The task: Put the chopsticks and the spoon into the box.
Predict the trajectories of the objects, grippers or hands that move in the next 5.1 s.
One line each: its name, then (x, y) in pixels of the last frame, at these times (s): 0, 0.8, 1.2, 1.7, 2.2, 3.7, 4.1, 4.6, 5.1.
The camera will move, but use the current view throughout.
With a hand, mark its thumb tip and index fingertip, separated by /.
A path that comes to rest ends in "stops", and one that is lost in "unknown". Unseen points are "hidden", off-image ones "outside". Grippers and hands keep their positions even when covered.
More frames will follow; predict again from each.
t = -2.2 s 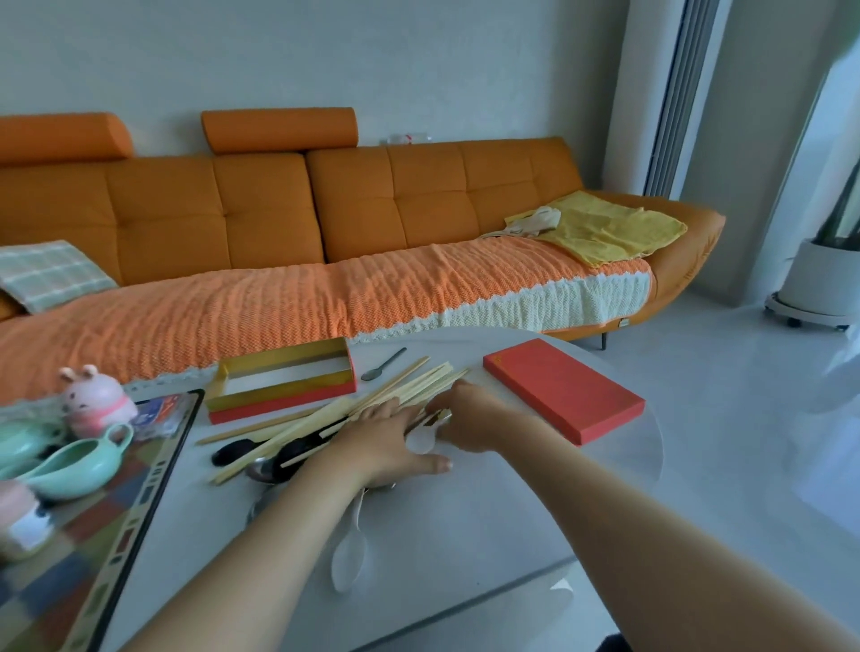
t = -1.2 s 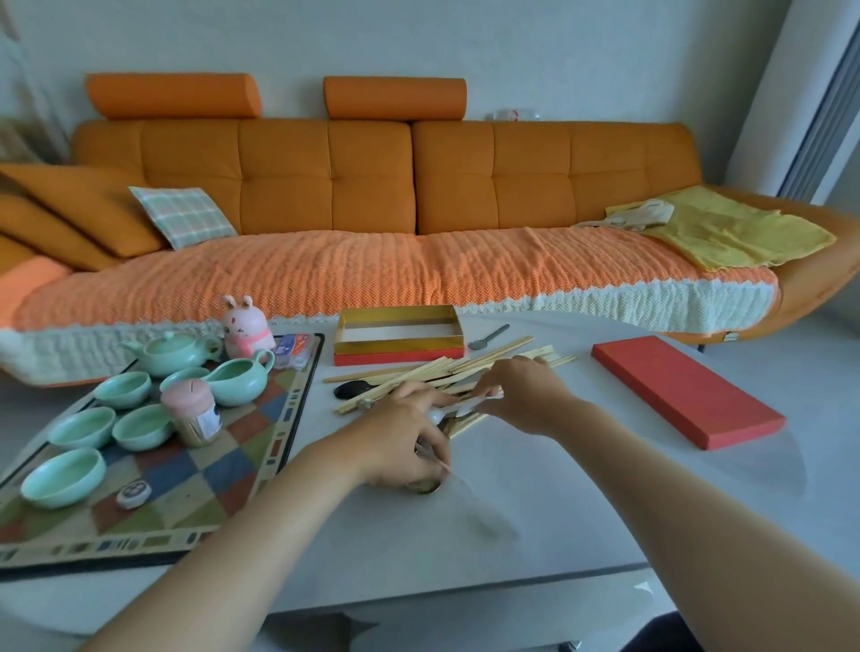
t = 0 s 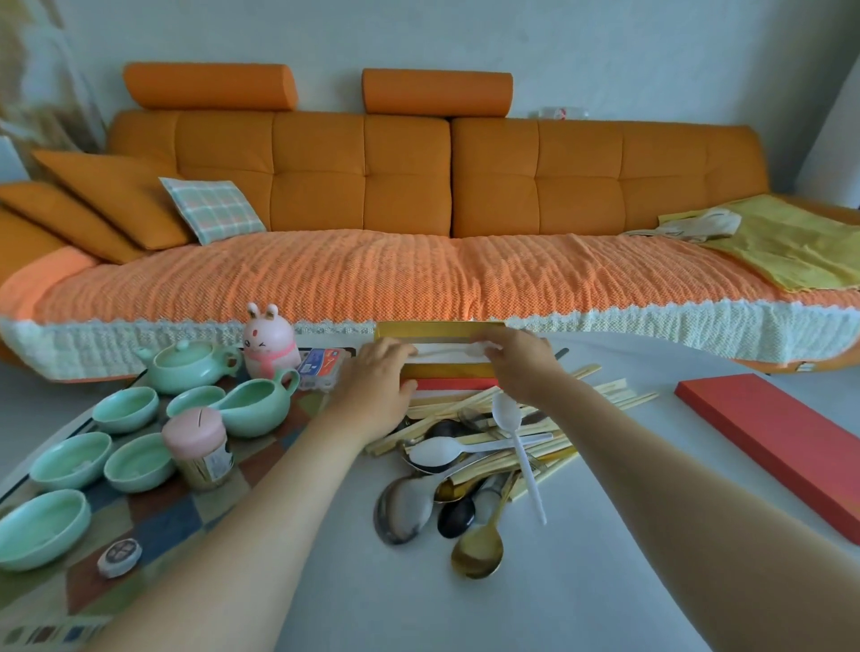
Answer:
open red and gold box: (441, 354) (466, 380) (496, 383) (467, 393) stops
small gray spoon: (559, 355) (559, 355) (559, 355) (545, 380) (472, 337) hidden (462, 393) stops
tan wooden chopstick: (578, 374) (578, 374) (578, 374) (578, 374) hidden (554, 351) (463, 342) (461, 370) (465, 388)
left hand: (415, 374)/(414, 344) (439, 398)/(437, 380) (480, 387)/(474, 357) (482, 382)/(484, 395) (458, 342)/(463, 325) (538, 354)/(536, 335) (397, 328)/(407, 331) (438, 371)/(435, 363) (437, 367)/(436, 365)
right hand: (495, 343)/(470, 337) (530, 405)/(474, 396) (588, 356)/(552, 335) (559, 376)/(531, 365) (479, 339)/(464, 314) (558, 354)/(544, 353) (533, 343)/(508, 345) (521, 362)/(489, 357) (509, 357)/(476, 356)

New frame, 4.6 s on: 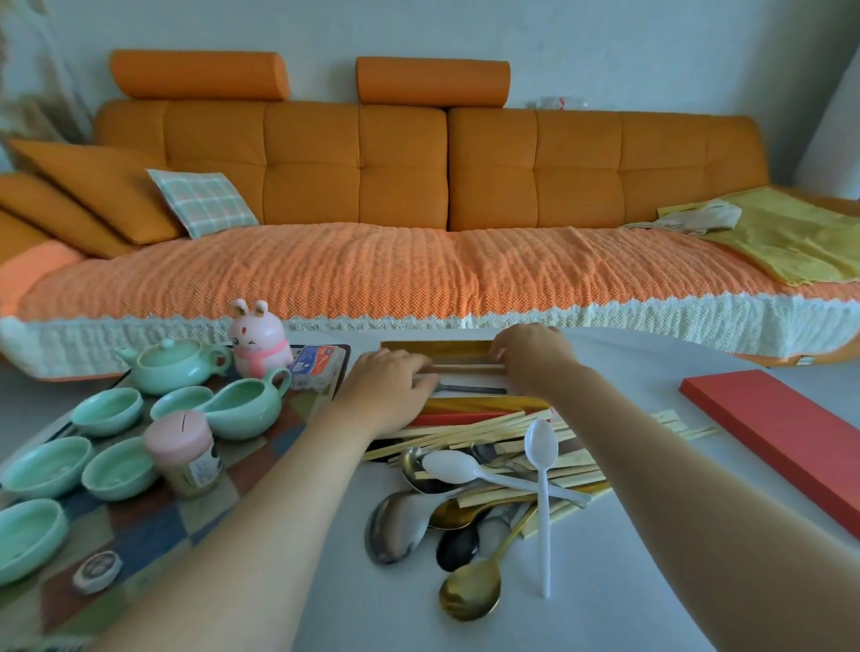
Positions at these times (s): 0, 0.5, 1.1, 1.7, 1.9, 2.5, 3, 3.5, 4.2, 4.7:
white plastic spoon: (490, 476) (490, 476) (490, 476) (490, 476) (490, 476) (490, 476) (490, 476) (490, 466) (447, 382) (460, 384)
white plastic spoon: (543, 492) (543, 492) (551, 493) (464, 378) (437, 340) (440, 382) hidden hidden hidden hidden
tan wooden chopstick: (460, 368) (465, 388) stops
left hand: (436, 369)/(432, 360) (435, 365)/(434, 362) (488, 423)/(490, 400) (459, 359)/(480, 357) (427, 331)/(439, 332) (436, 404)/(437, 385) (462, 427)/(473, 417) (471, 452)/(473, 443) (429, 385)/(432, 362) (441, 397)/(439, 365)
right hand: (521, 359)/(488, 353) (509, 354)/(475, 353) (552, 435)/(527, 442) (484, 348)/(485, 324) (460, 359)/(436, 361) (476, 391)/(453, 400) (499, 401)/(478, 401) (506, 469)/(497, 467) (494, 376)/(466, 377) (503, 378)/(468, 378)

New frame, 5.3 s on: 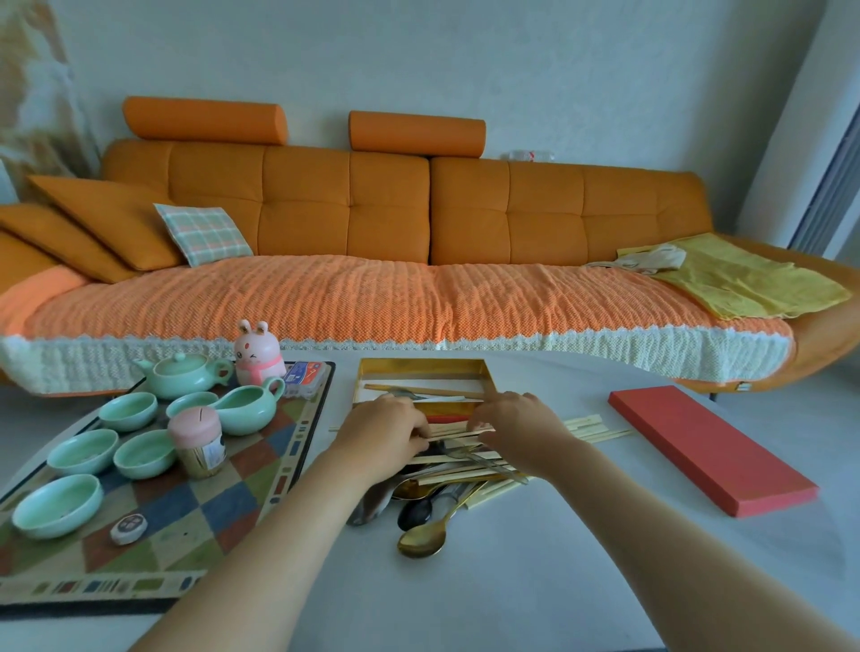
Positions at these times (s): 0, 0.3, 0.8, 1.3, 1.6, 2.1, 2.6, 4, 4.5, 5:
pale wooden chopsticks: (453, 434) (441, 398) (423, 379) (419, 384) (423, 385) (423, 385) hidden hidden hidden hidden
pale wooden chopsticks: hidden hidden (418, 433) (418, 433) (418, 433) (431, 433) (428, 387) (422, 382) hidden hidden
pale wooden chopsticks: hidden hidden hidden hidden hidden hidden (427, 435) (426, 434) (423, 408) (423, 385)
left hand: (431, 432)/(433, 425) (394, 381)/(399, 391) (379, 380)/(382, 361) (411, 394)/(400, 392) (412, 393)/(406, 383) (416, 428)/(422, 427) (399, 385)/(407, 380) (410, 420)/(416, 423) (411, 402)/(413, 407) (387, 376)/(388, 359)
right hand: (475, 429)/(464, 420) (484, 404)/(469, 402) (485, 367)/(458, 368) (437, 386)/(431, 384) (447, 377)/(432, 376) (460, 422)/(439, 421) (460, 382)/(444, 383) (453, 424)/(434, 428) (443, 399)/(434, 403) (481, 368)/(458, 370)

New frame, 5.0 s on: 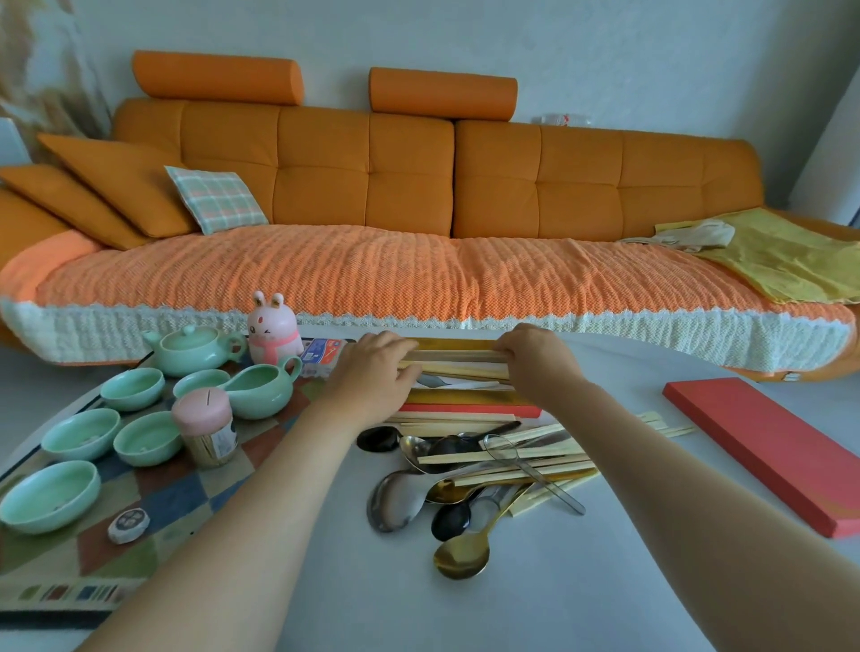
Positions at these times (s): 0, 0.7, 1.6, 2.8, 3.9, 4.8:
pale wooden chopsticks: (521, 434) (521, 434) (528, 430) (460, 367) (460, 370) hidden
pale wooden chopsticks: (443, 426) (443, 426) (443, 426) (443, 426) (488, 438) (458, 363)
left hand: (417, 359)/(417, 339) (453, 371)/(448, 353) (510, 415)/(514, 404) (440, 370)/(434, 364) (464, 429)/(470, 427) (439, 363)/(427, 345)
right hand: (522, 352)/(494, 353) (497, 359)/(479, 356) (535, 409)/(517, 409) (509, 354)/(481, 355) (517, 431)/(512, 431) (513, 350)/(480, 342)

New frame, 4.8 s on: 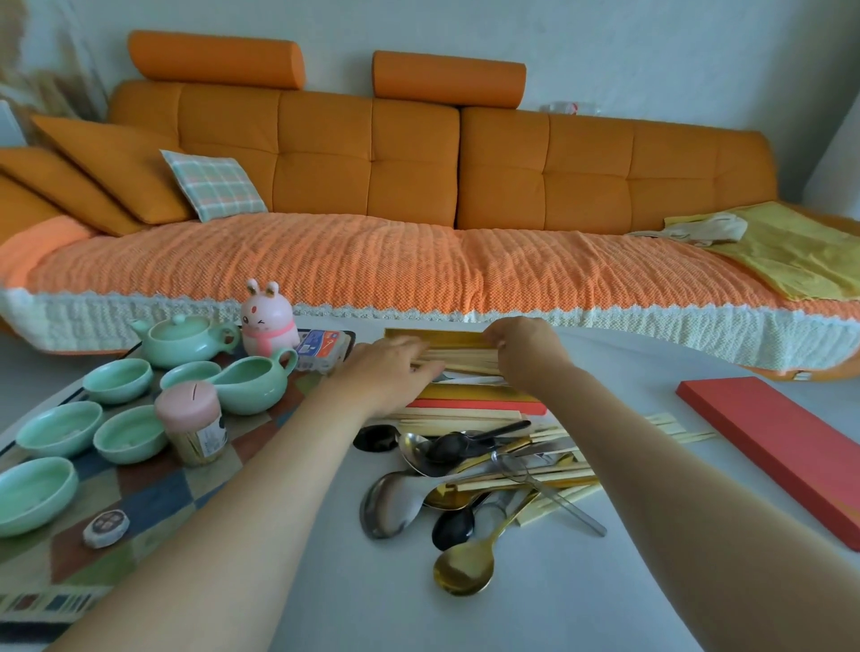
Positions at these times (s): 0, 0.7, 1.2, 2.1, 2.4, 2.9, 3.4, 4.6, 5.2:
pale wooden chopsticks: (462, 359) (487, 368) (487, 368) hidden hidden hidden hidden hidden hidden
pale wooden chopsticks: (537, 438) (537, 438) (554, 432) (467, 348) (464, 356) (462, 361) (463, 362) hidden hidden
pale wooden chopsticks: hidden hidden hidden (458, 415) (458, 415) (458, 415) (466, 415) (460, 357) (460, 355)
left hand: (442, 359)/(429, 339) (470, 370)/(471, 360) (542, 425)/(544, 404) (410, 342)/(415, 335) (439, 357)/(429, 328) (450, 365)/(434, 344) (444, 387)/(450, 397) (428, 355)/(436, 355) (442, 358)/(431, 331)
right hand: (520, 345)/(485, 336) (519, 364)/(497, 366) (593, 424)/(560, 417) (533, 348)/(513, 345) (520, 338)/(496, 333) (505, 342)/(483, 343) (502, 401)/(474, 403) (502, 352)/(482, 350) (506, 339)/(486, 336)

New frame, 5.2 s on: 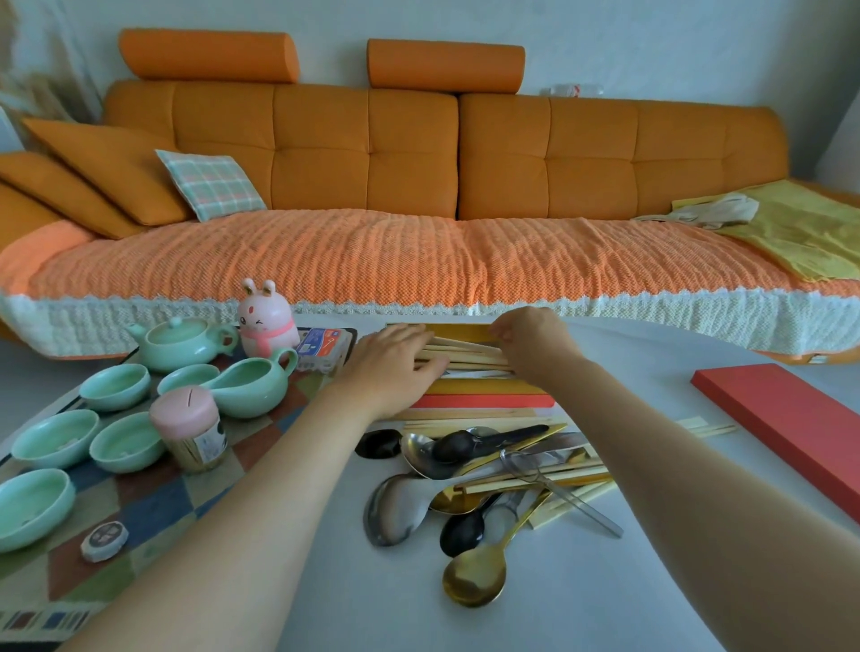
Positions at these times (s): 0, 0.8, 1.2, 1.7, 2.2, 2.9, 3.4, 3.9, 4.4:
pale wooden chopsticks: (466, 414) (466, 414) (481, 423) (478, 425) (460, 342) (457, 353) (463, 355) (463, 355) hidden
tan wooden chopstick: (470, 423) (470, 423) (470, 423) (470, 423) (470, 423) (470, 423) (470, 423) (460, 427) (459, 341)
left hand: (446, 353)/(434, 326) (449, 370)/(455, 368) (447, 417)/(457, 407) (448, 413)/(453, 415) (416, 343)/(418, 327) (425, 356)/(430, 341) (435, 388)/(448, 388) (429, 410)/(440, 412) (418, 346)/(426, 326)
right hand: (512, 332)/(491, 330) (505, 371)/(484, 381) (531, 418)/(495, 402) (526, 416)/(507, 415) (525, 331)/(501, 332) (487, 354)/(500, 379) (490, 412)/(467, 416) (502, 412)/(474, 408) (530, 331)/(492, 326)

